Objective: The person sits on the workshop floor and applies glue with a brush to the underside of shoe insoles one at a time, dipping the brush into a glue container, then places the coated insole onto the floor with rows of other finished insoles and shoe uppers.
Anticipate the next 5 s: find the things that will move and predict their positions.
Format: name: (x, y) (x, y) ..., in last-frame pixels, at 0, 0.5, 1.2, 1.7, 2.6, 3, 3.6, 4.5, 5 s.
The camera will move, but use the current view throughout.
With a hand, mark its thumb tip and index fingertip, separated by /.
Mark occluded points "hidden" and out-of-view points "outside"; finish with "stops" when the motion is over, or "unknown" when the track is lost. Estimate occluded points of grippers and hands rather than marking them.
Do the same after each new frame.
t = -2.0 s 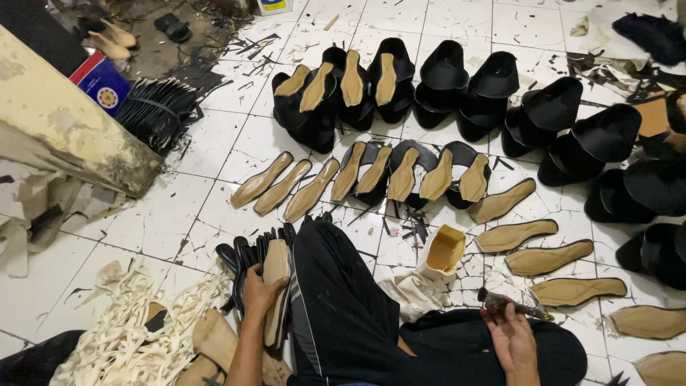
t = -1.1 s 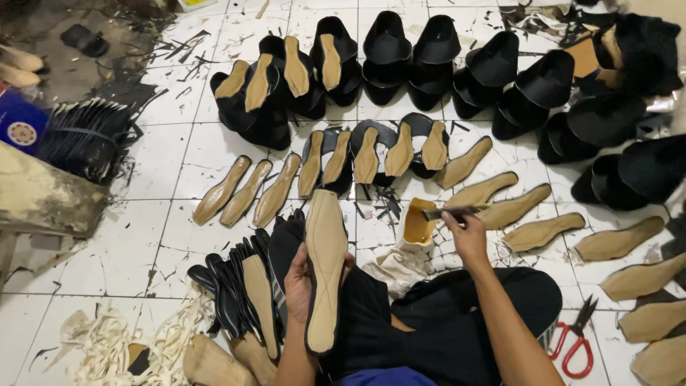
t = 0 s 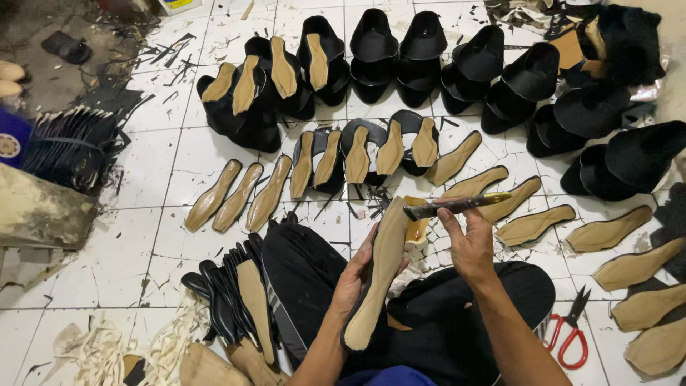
glue brush: (457, 205) (420, 233) (395, 292) (451, 240) (437, 217) (438, 181) (383, 266) (400, 303) (439, 224)
tan insole with black edge: (378, 273) (384, 256) (366, 235) (365, 223) (349, 246) (371, 261) (368, 239) (352, 228) (402, 251)
left hand: (365, 245)/(381, 223) (359, 225)/(388, 211) (351, 216)/(352, 196) (348, 209)/(375, 200) (322, 246)/(357, 229) (349, 249)/(371, 218) (331, 227)/(366, 206) (332, 219)/(361, 206) (372, 228)/(411, 235)
right hand: (443, 209)/(439, 202) (407, 246)/(403, 239) (389, 294)/(381, 282) (431, 247)/(430, 241) (428, 225)/(436, 224) (418, 189)/(414, 182) (376, 277)/(369, 266) (384, 295)/(379, 284) (444, 224)/(424, 218)

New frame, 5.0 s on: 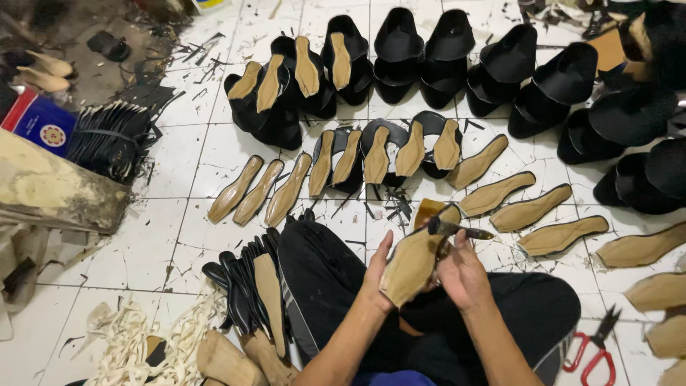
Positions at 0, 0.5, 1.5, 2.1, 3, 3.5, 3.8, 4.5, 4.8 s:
glue brush: (460, 229) (545, 230) (527, 265) (532, 254) (525, 256) (480, 233) (436, 224) (481, 210) (456, 214)
tan insole with black edge: (419, 255) (432, 188) (396, 57) stops
tan insole with black edge: (269, 300) (269, 300) (269, 300) (269, 300) (272, 300) (282, 295) (332, 281) (388, 273) (394, 272)
left hand: (389, 230)/(429, 240) (396, 225)/(398, 226) (392, 95)/(394, 95) (253, 274)/(246, 265) (286, 294)/(258, 293) (275, 286)/(261, 261) (323, 275)/(319, 239) (377, 255)/(393, 230) (383, 248)/(404, 225)
right hand: (465, 230)/(443, 223) (544, 236)/(528, 225) (505, 244)/(485, 238) (531, 255)/(521, 250) (520, 256)/(514, 252) (470, 233)/(469, 227) (429, 230)/(434, 226) (464, 219)/(460, 212) (439, 219)/(435, 213)

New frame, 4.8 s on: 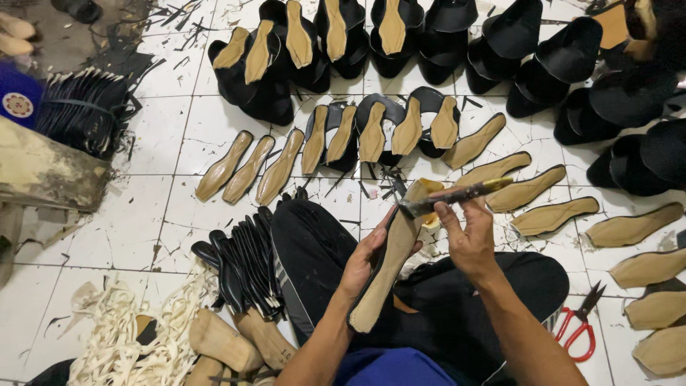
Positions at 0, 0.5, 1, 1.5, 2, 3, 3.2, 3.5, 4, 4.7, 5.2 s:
glue brush: (454, 196) (409, 271) (387, 320) (471, 206) (430, 200) (405, 239) (393, 275) (409, 246) (414, 245) (454, 192) (442, 236)
tan insole with black edge: (390, 257) (377, 228) (370, 221) (374, 212) (330, 254) (382, 241) (373, 238) (376, 236) (375, 236) (384, 248) (375, 236)
left hand: (378, 231)/(399, 207) (365, 216)/(370, 182) (360, 202)/(367, 174) (352, 193)/(384, 185) (303, 228)/(336, 201) (349, 216)/(385, 198) (359, 220)/(373, 194) (360, 217)/(381, 195) (358, 222)/(380, 193) (365, 228)/(396, 200) (351, 211)/(382, 195)
right hand: (437, 201)/(432, 196) (391, 281)/(387, 271) (381, 304)/(375, 291) (451, 212)/(450, 206) (424, 208)/(428, 206) (393, 252)/(388, 243) (385, 282)/(380, 275) (394, 250)/(392, 243) (399, 250)/(398, 245) (439, 195)/(438, 187) (434, 242)/(424, 234)

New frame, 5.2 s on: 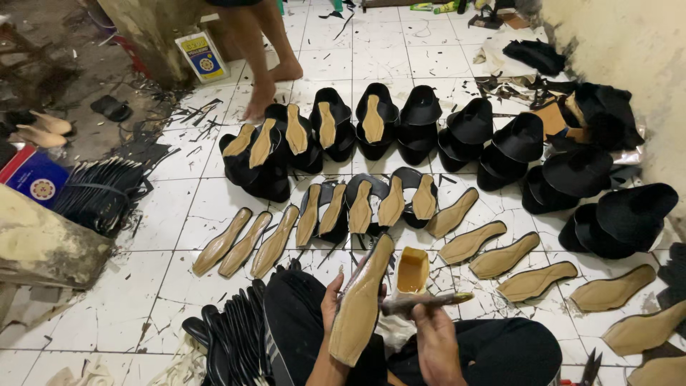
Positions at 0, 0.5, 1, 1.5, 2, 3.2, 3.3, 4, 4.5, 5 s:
glue brush: (427, 301) (451, 296) (496, 292) (518, 313) (508, 316) (504, 274) (503, 274) (512, 281) (513, 286) (515, 290)
tan insole with black edge: (361, 301) (409, 320) (420, 286) (411, 158) (416, 124) stops
left hand: (340, 279)/(368, 263) (362, 313)/(384, 308) (378, 323)/(383, 319) (397, 179)/(400, 181) (417, 131)/(421, 129) (284, 225)/(286, 217) (291, 228)/(295, 221) (287, 236)/(292, 227) (284, 238)/(285, 228) (283, 240)/(285, 229)
right hand: (420, 308)/(410, 300) (451, 301)/(437, 286) (499, 299)/(481, 294) (514, 301)/(500, 285) (506, 308)/(488, 294) (502, 255)/(492, 256) (497, 253)/(488, 256) (509, 263)/(501, 263) (506, 268)/(503, 268) (512, 270)/(503, 276)

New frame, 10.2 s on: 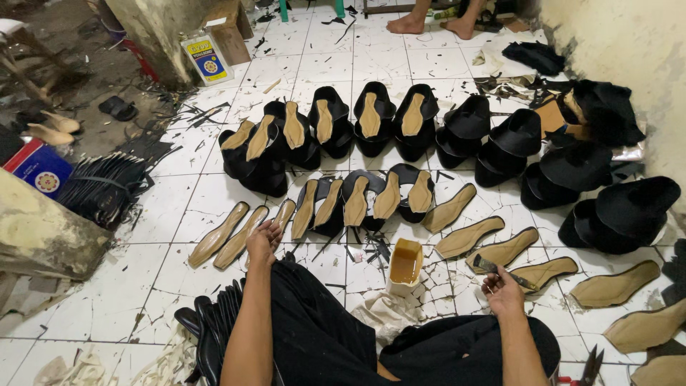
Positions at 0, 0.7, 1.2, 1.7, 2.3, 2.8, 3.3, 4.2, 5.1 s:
glue brush: (504, 273) (504, 273) (505, 273) (505, 273) (505, 273) (504, 272) (518, 271) (466, 249) (475, 256)
left hand: (270, 226)/(271, 216) (267, 222)/(271, 215) (270, 225)/(272, 216) (270, 226)/(272, 215) (270, 226)/(272, 216) (271, 225)/(273, 213) (280, 230)/(280, 216) (433, 293)/(449, 279) (438, 292)/(453, 282)
right hand: (499, 257)/(494, 264) (499, 256)/(493, 265) (499, 257)/(493, 265) (500, 258)/(494, 266) (499, 258)/(493, 264) (499, 257)/(493, 263) (509, 256)/(502, 259) (460, 266)/(476, 232) (464, 278)/(485, 238)

